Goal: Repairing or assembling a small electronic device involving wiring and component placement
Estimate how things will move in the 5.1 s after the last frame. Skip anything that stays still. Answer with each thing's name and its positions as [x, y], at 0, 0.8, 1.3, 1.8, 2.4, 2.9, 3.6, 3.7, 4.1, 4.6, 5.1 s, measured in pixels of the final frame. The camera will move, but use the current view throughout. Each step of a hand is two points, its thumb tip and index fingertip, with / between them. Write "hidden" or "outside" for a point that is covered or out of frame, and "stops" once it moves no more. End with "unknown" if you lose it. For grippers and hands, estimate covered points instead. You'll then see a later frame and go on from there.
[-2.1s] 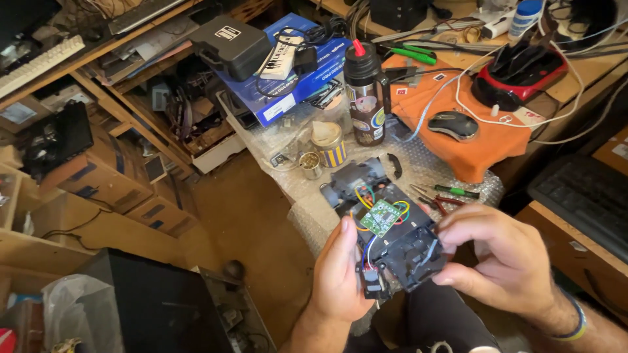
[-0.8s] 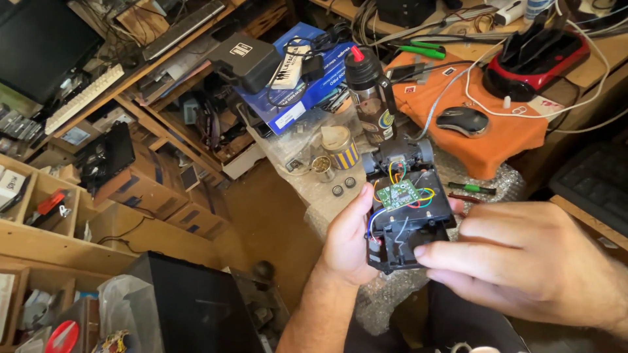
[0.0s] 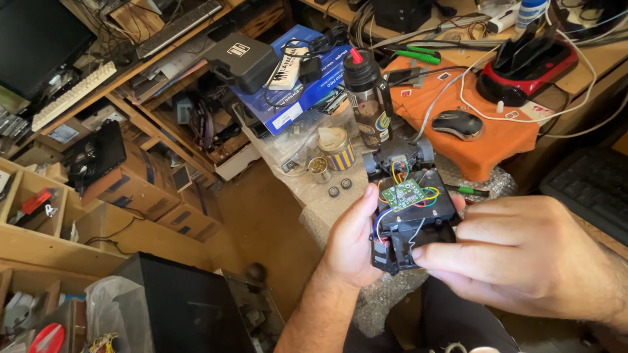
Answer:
black toy car chassis with circuit board: [408, 204] [410, 210] [425, 220] [398, 212] [308, 237] [322, 240] [338, 232] [337, 227] [350, 227] [352, 221] [356, 222]
paintbrush with worn black handle: hidden hidden hidden hidden [380, 236] [400, 235] [398, 203] [410, 207] stops
left hand: [377, 184]/[446, 191] [376, 191]/[438, 187] [383, 198]/[447, 201] [365, 198]/[416, 185] [288, 237]/[316, 222] [307, 242]/[324, 240] [322, 234]/[336, 224] [328, 238]/[332, 232] [334, 225]/[353, 224] [333, 226]/[341, 214] [334, 229]/[334, 220]
right hand: [435, 266]/[425, 258] [429, 281]/[461, 266] [433, 306]/[454, 296] [427, 281]/[460, 259] [387, 265]/[389, 229] [408, 249]/[407, 224] [398, 231]/[400, 215] [388, 237]/[381, 233] [378, 249]/[375, 246] [380, 245]/[378, 241] [382, 241]/[381, 237]

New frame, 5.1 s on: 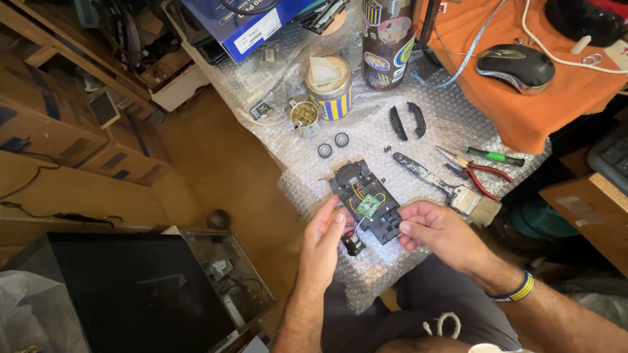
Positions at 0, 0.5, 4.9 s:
left hand: [342, 216]/[335, 197] [354, 224]/[337, 201] outside

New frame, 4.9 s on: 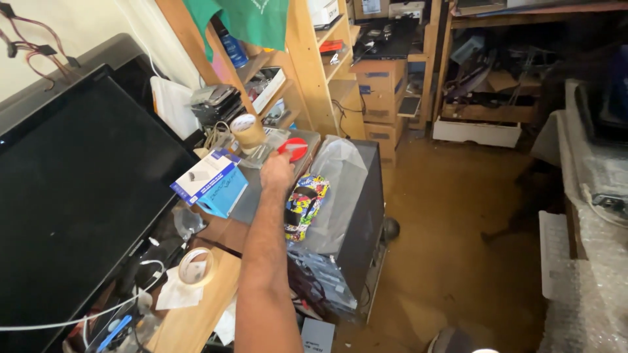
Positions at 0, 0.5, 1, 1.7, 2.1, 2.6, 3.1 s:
red plastic lid: [293, 149] [301, 154] [453, 202] outside outside outside outside
small translucent plastic strip: [295, 147] [303, 151] [461, 199] outside outside outside outside
left hand: [292, 165]/[289, 157] [293, 157]/[292, 162] [420, 228]/[427, 220] outside outside outside outside

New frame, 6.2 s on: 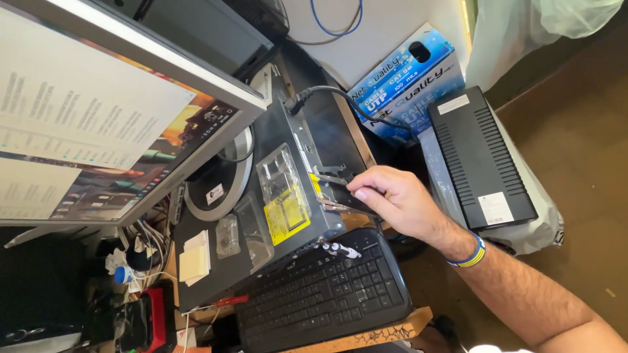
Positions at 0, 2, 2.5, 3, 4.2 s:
thin metal wire clip: hidden hidden [322, 182] outside outside
right hand: [358, 192]/[349, 189] [325, 193]/[335, 200] [345, 190]/[345, 199] outside outside

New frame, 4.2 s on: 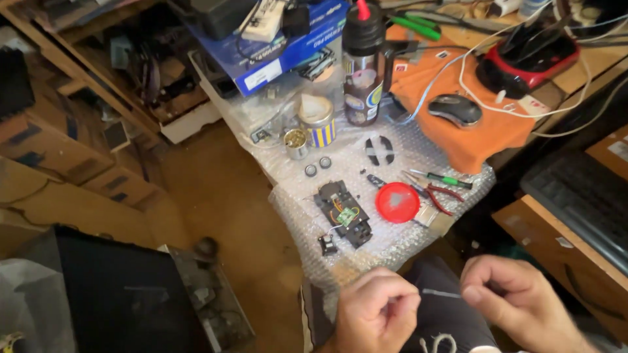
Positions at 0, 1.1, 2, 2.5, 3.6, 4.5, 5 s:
red-handled needle-nose pliers: [432, 191] [432, 191] [445, 188] [483, 233] [459, 259] [507, 251] [505, 254]
thin metal wire clip: [442, 293] [434, 306] [416, 256] [445, 263] [433, 252] [490, 233] [482, 230]
left hand: [410, 290]/[415, 295] [429, 301]/[430, 303] [408, 255]/[410, 254] [434, 268]/[433, 262] [431, 265]/[433, 263] [492, 241]/[493, 244] [484, 239]/[485, 242]
right hand: [466, 292]/[475, 302] [434, 313]/[430, 311] [461, 202]/[470, 201] [489, 253]/[488, 259] [463, 278]/[458, 237] [490, 256]/[499, 260] [494, 265]/[509, 255]

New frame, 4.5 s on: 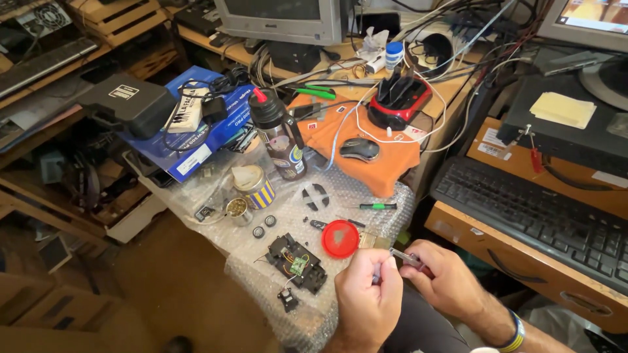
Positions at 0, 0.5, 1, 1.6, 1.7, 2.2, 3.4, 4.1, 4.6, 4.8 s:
red-handled needle-nose pliers: [412, 261] [410, 264] [427, 273] [441, 277] [437, 280] [437, 278] [429, 277] stops
thin metal wire clip: [391, 251] [384, 250] [394, 285] [392, 300] [392, 301] [388, 297] [382, 298] [388, 299] [383, 300] [383, 300]
left hand: [386, 261]/[388, 262] [379, 261]/[381, 263] [384, 292]/[385, 279] [378, 304]/[381, 300] [382, 308]/[383, 299] [379, 302]/[380, 299] [370, 303]/[374, 296] [381, 306]/[378, 301] [378, 302]/[378, 307] [375, 298]/[377, 307]
right hand: [401, 269]/[409, 270] [405, 276]/[415, 264] [427, 284]/[436, 281] [454, 273]/[451, 263] [456, 276]/[455, 263] [454, 268]/[456, 259] [446, 273]/[448, 257] [439, 292]/[463, 274] [436, 282]/[465, 258] [435, 289]/[469, 263]

